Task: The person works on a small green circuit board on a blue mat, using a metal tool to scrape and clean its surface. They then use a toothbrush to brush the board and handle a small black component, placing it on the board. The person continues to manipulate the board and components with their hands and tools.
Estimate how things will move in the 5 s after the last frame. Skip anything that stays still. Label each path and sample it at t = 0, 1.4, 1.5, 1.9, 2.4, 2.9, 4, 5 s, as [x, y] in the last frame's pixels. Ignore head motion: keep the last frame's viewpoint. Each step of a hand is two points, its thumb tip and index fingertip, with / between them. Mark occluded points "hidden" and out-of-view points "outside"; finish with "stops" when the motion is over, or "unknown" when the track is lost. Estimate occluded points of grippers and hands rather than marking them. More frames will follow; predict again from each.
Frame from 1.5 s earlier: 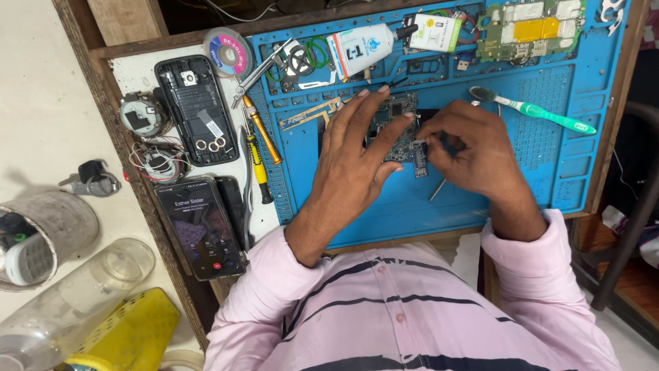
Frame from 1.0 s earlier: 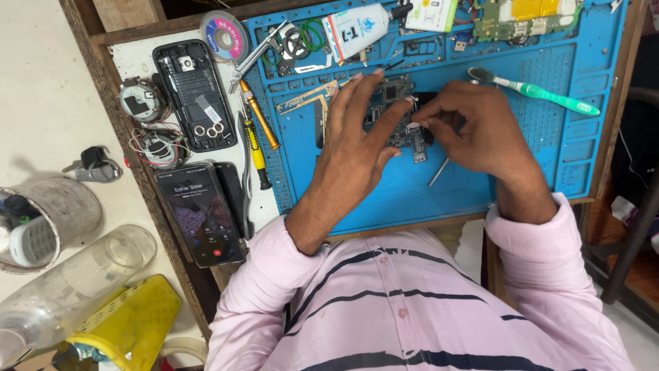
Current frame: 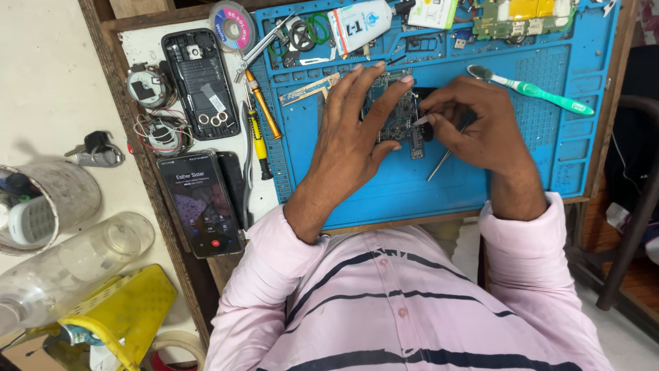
left hand: [397, 149]/[408, 84] [402, 156]/[406, 89] [404, 156]/[406, 88] [401, 157]/[405, 90] [402, 157]/[401, 94] [401, 159]/[400, 96] [402, 157]/[401, 89] [401, 156]/[400, 76]
right hand: [434, 118]/[427, 106] [422, 127]/[424, 115] [422, 128]/[426, 116] [421, 126]/[425, 114] [421, 130]/[424, 120] [419, 129]/[422, 118] [422, 127]/[425, 115] [424, 126]/[429, 115]

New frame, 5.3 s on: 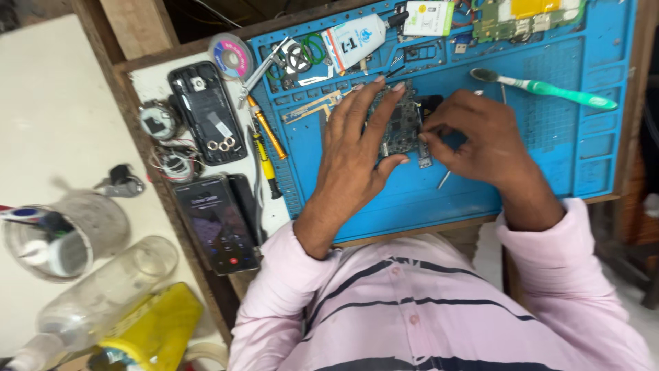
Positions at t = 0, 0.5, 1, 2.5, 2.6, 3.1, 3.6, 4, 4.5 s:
small metal scalpel blade: [422, 132] [423, 116] [418, 128] [412, 129] [412, 129] [414, 127] [419, 123] [418, 130] [418, 131]
left hand: [407, 163]/[399, 90] [404, 163]/[386, 89] [406, 161]/[394, 90] [406, 162]/[399, 105] stops
right hand: [425, 136]/[427, 128] [430, 124]/[430, 112] [430, 133]/[422, 121] [429, 132]/[422, 130] [429, 132]/[422, 129] [429, 129]/[426, 129] [438, 129]/[431, 122] [433, 132]/[430, 130] [433, 134]/[429, 132]

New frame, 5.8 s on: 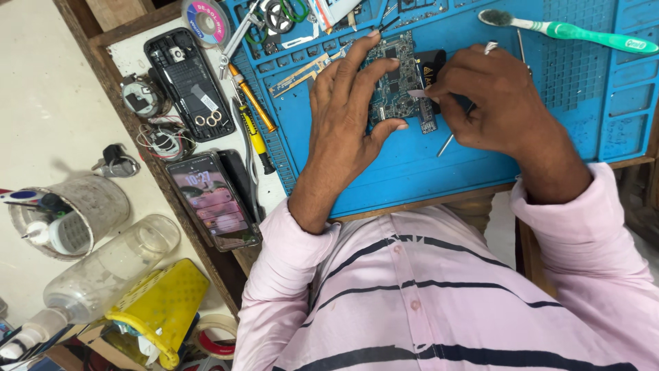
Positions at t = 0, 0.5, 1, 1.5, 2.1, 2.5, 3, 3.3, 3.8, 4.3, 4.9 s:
small metal scalpel blade: [420, 93] [420, 91] [421, 87] [421, 90] [422, 93] [422, 98] [422, 95] [446, 63] [439, 80] [433, 75] [431, 96]
right hand: [442, 98]/[430, 94] [445, 96]/[433, 93] [440, 93]/[433, 90] [446, 94]/[436, 91] [447, 97]/[438, 95] [447, 98]/[436, 98] [454, 100]/[439, 97] [461, 67]/[456, 56] [449, 73]/[443, 69] [440, 86]/[438, 68] [436, 101]/[437, 93]

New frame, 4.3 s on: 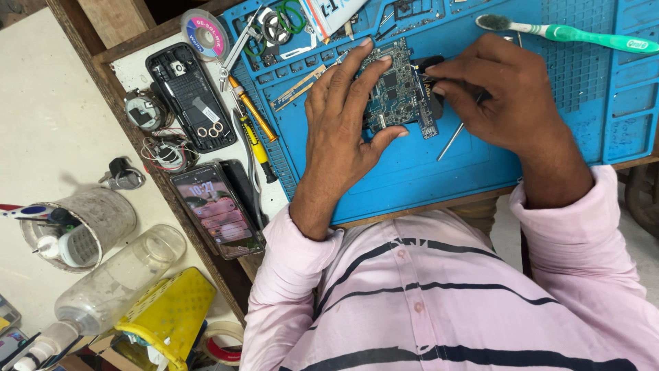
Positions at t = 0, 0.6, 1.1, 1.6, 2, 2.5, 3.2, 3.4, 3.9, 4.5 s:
small green circuit board: [389, 83] [392, 85] [391, 85] [392, 84] [392, 85] [381, 105] [372, 111] [374, 111] [376, 111] [373, 105]
small metal scalpel blade: [432, 79] [430, 100] [424, 99] [423, 93] [437, 76] [450, 36] [442, 49] stops
left hand: [409, 140]/[387, 65] [415, 137]/[392, 65] [413, 139]/[395, 68] [411, 137]/[395, 73] [412, 138]/[396, 74] [416, 133]/[355, 74] [415, 135]/[343, 56] [414, 135]/[344, 55] [413, 138]/[349, 56] [411, 132]/[356, 57]
right hand: [440, 90]/[437, 73] [437, 105]/[437, 97] [429, 105]/[433, 99] [428, 98]/[432, 90] [452, 75]/[449, 69] [460, 59]/[465, 35] [421, 112]/[422, 109] [419, 113]/[421, 111] stops

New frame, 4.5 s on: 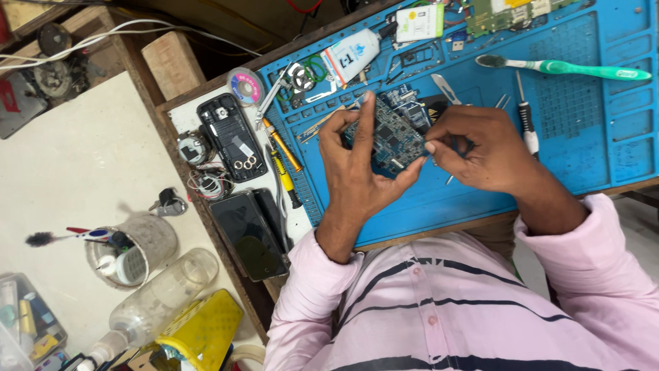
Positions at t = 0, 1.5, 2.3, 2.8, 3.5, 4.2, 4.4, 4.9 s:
small green circuit board: [387, 138] [374, 121] [387, 121] [388, 125] [392, 129] [393, 131] stops
green and white toothbrush: [562, 67] [570, 67] [514, 56] [476, 108] [479, 97] [466, 118] [465, 121] [469, 113]
left hand: [423, 161]/[370, 99] [407, 146]/[346, 87] [412, 147]/[373, 82] [412, 156]/[382, 87] [415, 153]/[384, 98] [419, 153]/[387, 96] stops
right hand: [430, 147]/[433, 142] [550, 67]/[555, 55] [521, 67]/[511, 51] [464, 116]/[482, 105] [460, 112]/[485, 106] [453, 122]/[477, 112] stops

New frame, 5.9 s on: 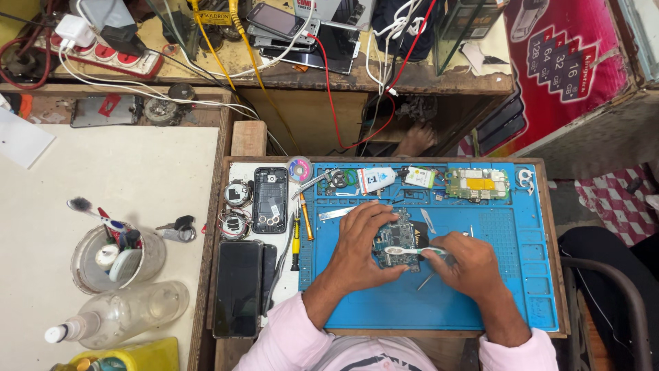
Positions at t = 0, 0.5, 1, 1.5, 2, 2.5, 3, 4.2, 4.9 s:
small green circuit board: [392, 244] [388, 243] [384, 237] [383, 236] [382, 236] [333, 218] [337, 206] [352, 214] [351, 215]
green and white toothbrush: [432, 251] [432, 253] [464, 235] [469, 230] [478, 218] stops
left hand: [402, 269]/[395, 217] [397, 269]/[393, 216] [396, 264]/[380, 212] [398, 266]/[383, 213] [398, 264]/[381, 209] [300, 232]/[339, 204] [328, 209]/[341, 212] [341, 217]/[352, 212] [342, 218]/[350, 213]
right hand: [424, 254]/[434, 247] [424, 254]/[435, 243] [455, 229]/[467, 234] [463, 227]/[476, 229] [471, 218]/[481, 211] [468, 222]/[476, 217] [469, 223]/[476, 219] [413, 243]/[404, 238] [408, 250]/[410, 245]

